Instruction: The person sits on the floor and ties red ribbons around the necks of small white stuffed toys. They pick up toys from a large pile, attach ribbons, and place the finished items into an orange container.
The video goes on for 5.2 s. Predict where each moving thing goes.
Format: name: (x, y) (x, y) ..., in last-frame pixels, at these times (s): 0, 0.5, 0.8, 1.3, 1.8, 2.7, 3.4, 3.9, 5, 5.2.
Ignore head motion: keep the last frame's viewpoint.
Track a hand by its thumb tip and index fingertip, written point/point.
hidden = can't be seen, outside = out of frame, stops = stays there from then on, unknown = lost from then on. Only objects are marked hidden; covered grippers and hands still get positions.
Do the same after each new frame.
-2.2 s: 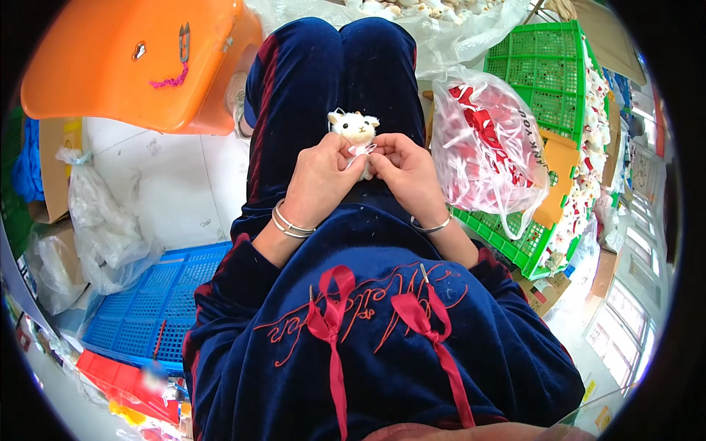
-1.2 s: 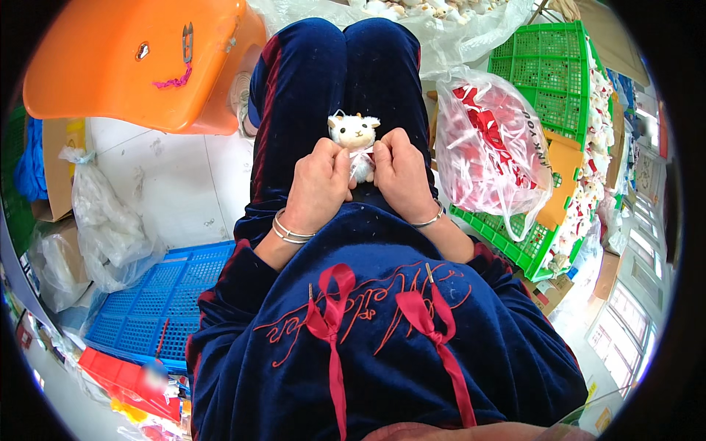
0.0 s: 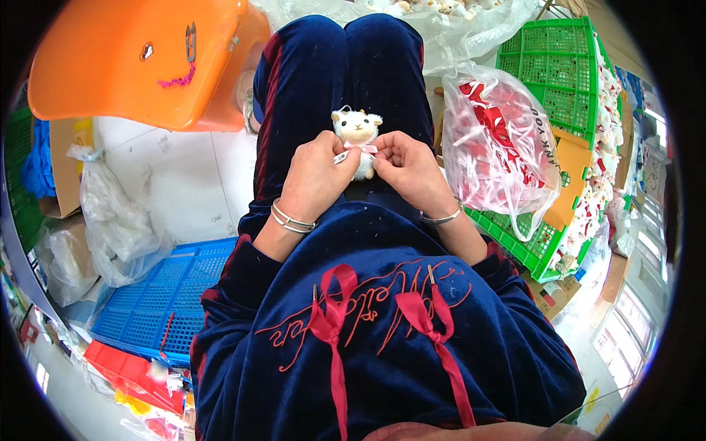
white plush lamb with red cape and ribbon: (357, 140) (357, 141) (358, 141) (357, 136) (359, 141) (360, 139) (618, 159) hidden hidden hidden
left hand: (357, 150)/(338, 152) (349, 153)/(342, 163) (346, 155)/(340, 160) (355, 141)/(339, 149) (342, 148)/(336, 152) (368, 164)/(354, 140) (340, 148)/(346, 121) (295, 115)/(303, 111) (228, 90)/(203, 70) (229, 99)/(199, 72)
right hand: (371, 160)/(368, 149) (373, 150)/(370, 147) (372, 149)/(371, 148) (370, 142)/(373, 151) (377, 139)/(379, 153) (379, 160)/(394, 162) (618, 192)/(614, 162) (481, 121)/(477, 121) (426, 88)/(421, 90) (419, 85)/(414, 85)

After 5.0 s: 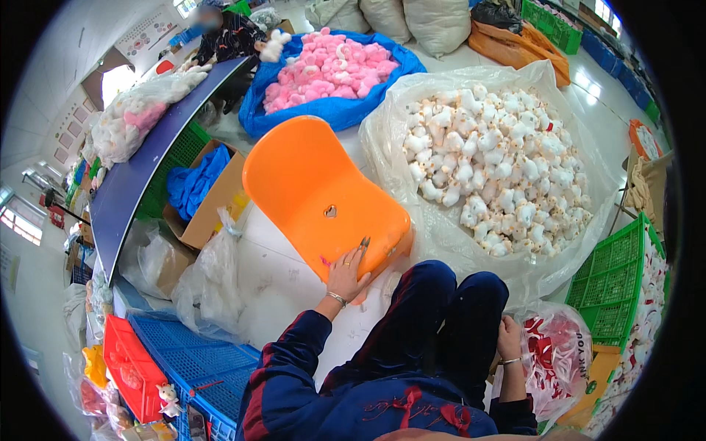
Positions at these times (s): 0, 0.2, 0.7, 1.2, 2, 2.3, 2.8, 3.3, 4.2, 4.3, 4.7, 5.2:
bunch of white plush lambs: hidden hidden hidden (486, 235) (469, 265) (469, 265) (472, 259) (434, 185) (334, 199) stops
bunch of white plush lambs: hidden hidden hidden hidden hidden hidden hidden hidden (471, 242) (462, 241) (473, 247) (488, 230)
left hand: (368, 275)/(358, 251) (365, 282)/(356, 251) (358, 266)/(344, 240) (437, 223)/(434, 209) (467, 260)/(458, 243) (459, 256)/(451, 244) (472, 261)/(466, 249) (429, 201)/(413, 181) (444, 178)/(445, 169) (456, 209)/(459, 202) (451, 242)/(452, 235) (490, 228)/(487, 225)
right hand: (499, 320)/(495, 321) (495, 317)/(492, 316) (500, 318)/(497, 323) (516, 255)/(513, 262) (473, 264)/(487, 270) (482, 271)/(492, 275) (473, 258)/(482, 258) (440, 195)/(445, 178) (472, 258)/(482, 256) (458, 268)/(470, 254) (475, 269)/(478, 271) (489, 232)/(488, 230)

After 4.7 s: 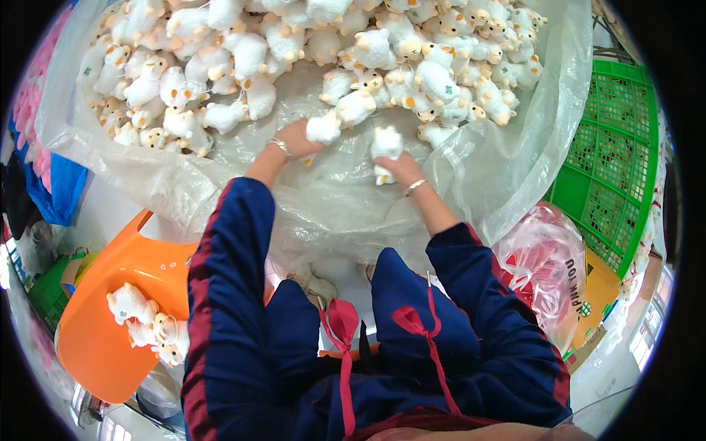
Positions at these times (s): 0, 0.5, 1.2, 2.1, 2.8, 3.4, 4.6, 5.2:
bunch of white plush lambs: (353, 127) (363, 101) (163, 375) (180, 320) (189, 325) (180, 333) (170, 334) (170, 334)
bunch of white plush lambs: hidden hidden hidden hidden hidden hidden (435, 112) (403, 145)
left hand: (316, 147)/(311, 128) (365, 102)/(358, 89) (169, 375)/(156, 357) (207, 344)/(219, 334) (218, 334)/(197, 332) (159, 323)/(141, 315) (403, 153)/(413, 123) (381, 174)/(384, 149)
right hand: (375, 162)/(382, 151) (366, 110)/(365, 98) (183, 389)/(158, 359) (187, 289)/(177, 247) (159, 308)/(138, 259) (157, 297)/(140, 253) (481, 92)/(491, 87) (411, 177)/(417, 160)

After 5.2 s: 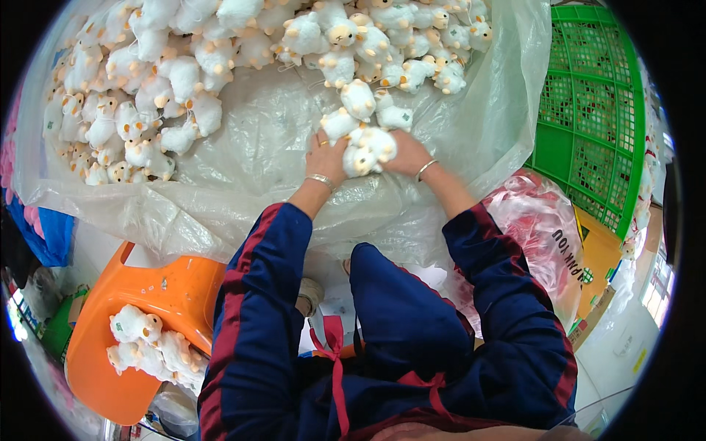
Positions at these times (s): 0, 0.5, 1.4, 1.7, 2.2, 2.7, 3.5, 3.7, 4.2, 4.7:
bunch of white plush lambs: (364, 132) (332, 137) (355, 107) (357, 73) (121, 382) (141, 358) (144, 366) (155, 365) (154, 365) (153, 350)
left hand: (346, 166)/(344, 140) (342, 168)/(331, 142) (338, 100)/(340, 98) (348, 97)/(350, 88) (153, 423)/(118, 383) (154, 376)/(146, 353) (164, 389)/(156, 373) (162, 393)/(147, 373) (169, 386)/(148, 391) (188, 377)/(164, 382)
right hand: (377, 164)/(382, 146) (333, 164)/(352, 140) (366, 107)/(367, 107) (383, 93)/(373, 90) (137, 386)/(108, 352) (128, 372)/(114, 342) (138, 375)/(122, 342) (162, 362)/(140, 332) (129, 346)/(119, 297) (146, 330)/(129, 286)

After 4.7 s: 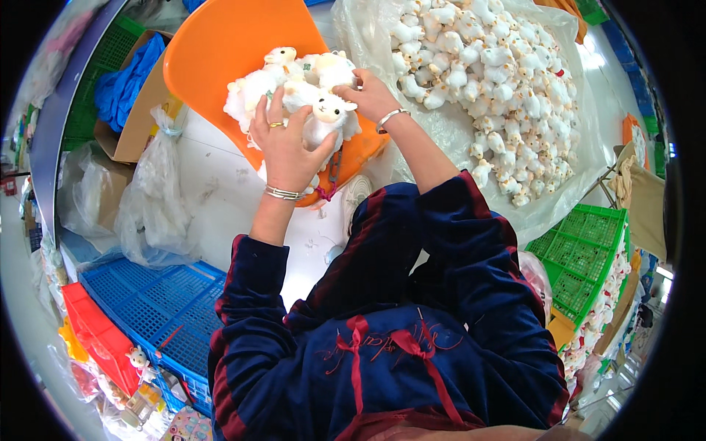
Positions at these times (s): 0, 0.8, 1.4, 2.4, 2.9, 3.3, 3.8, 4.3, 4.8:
bunch of white plush lambs: (309, 99) (283, 91) stops
pair of white plush lambs: hidden hidden hidden (414, 89) (424, 124) (461, 128) (210, 170) (207, 182) (203, 177)
pair of white plush lambs: hidden hidden hidden (479, 149) (469, 151) (482, 134) (391, 85) (401, 73) (358, 95)
left hand: (330, 136)/(312, 110) (251, 73)/(254, 48) (347, 214)/(359, 201) (433, 108)/(414, 90) (424, 149)/(414, 134) (455, 172)/(450, 143) (261, 193)/(228, 166) (249, 196)/(222, 173) (246, 189)/(220, 168)
right hand: (333, 91)/(352, 73) (313, 67)/(321, 71) (475, 142)/(472, 145) (460, 161)/(477, 159) (459, 158)/(465, 160) (470, 147)/(469, 147) (383, 79)/(379, 85) (401, 71)/(395, 74) (363, 112)/(378, 110)

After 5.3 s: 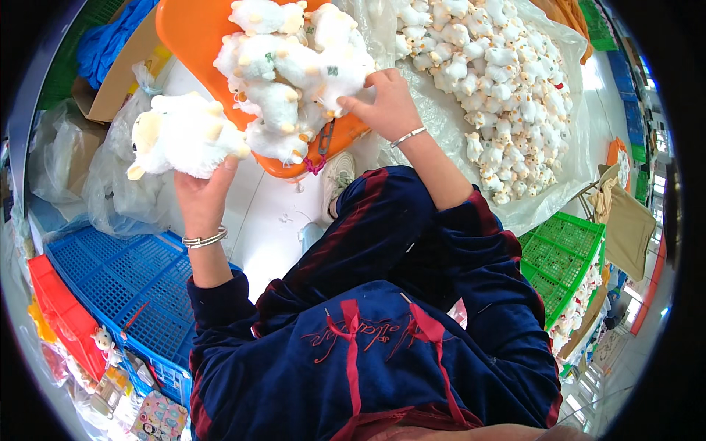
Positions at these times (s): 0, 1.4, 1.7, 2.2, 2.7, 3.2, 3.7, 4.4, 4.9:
pair of white plush lambs: (185, 136) (304, 3) (254, 2) (285, 119) (322, 119) (346, 173) hidden hidden hidden
left hand: (234, 158)/(212, 133) outside outside (260, 157)/(257, 110) (297, 131)/(307, 109) (314, 167)/(313, 138) (340, 181)/(332, 162) (329, 145)/(314, 139) (336, 187)/(333, 172)
right hand: (343, 100)/(370, 79) (332, 86)/(369, 59) (340, 88)/(378, 61) (352, 87)/(385, 68) (394, 80)/(404, 77) (376, 125)/(382, 130) (446, 165)/(446, 158) (478, 211)/(475, 206) (401, 69)/(388, 75)

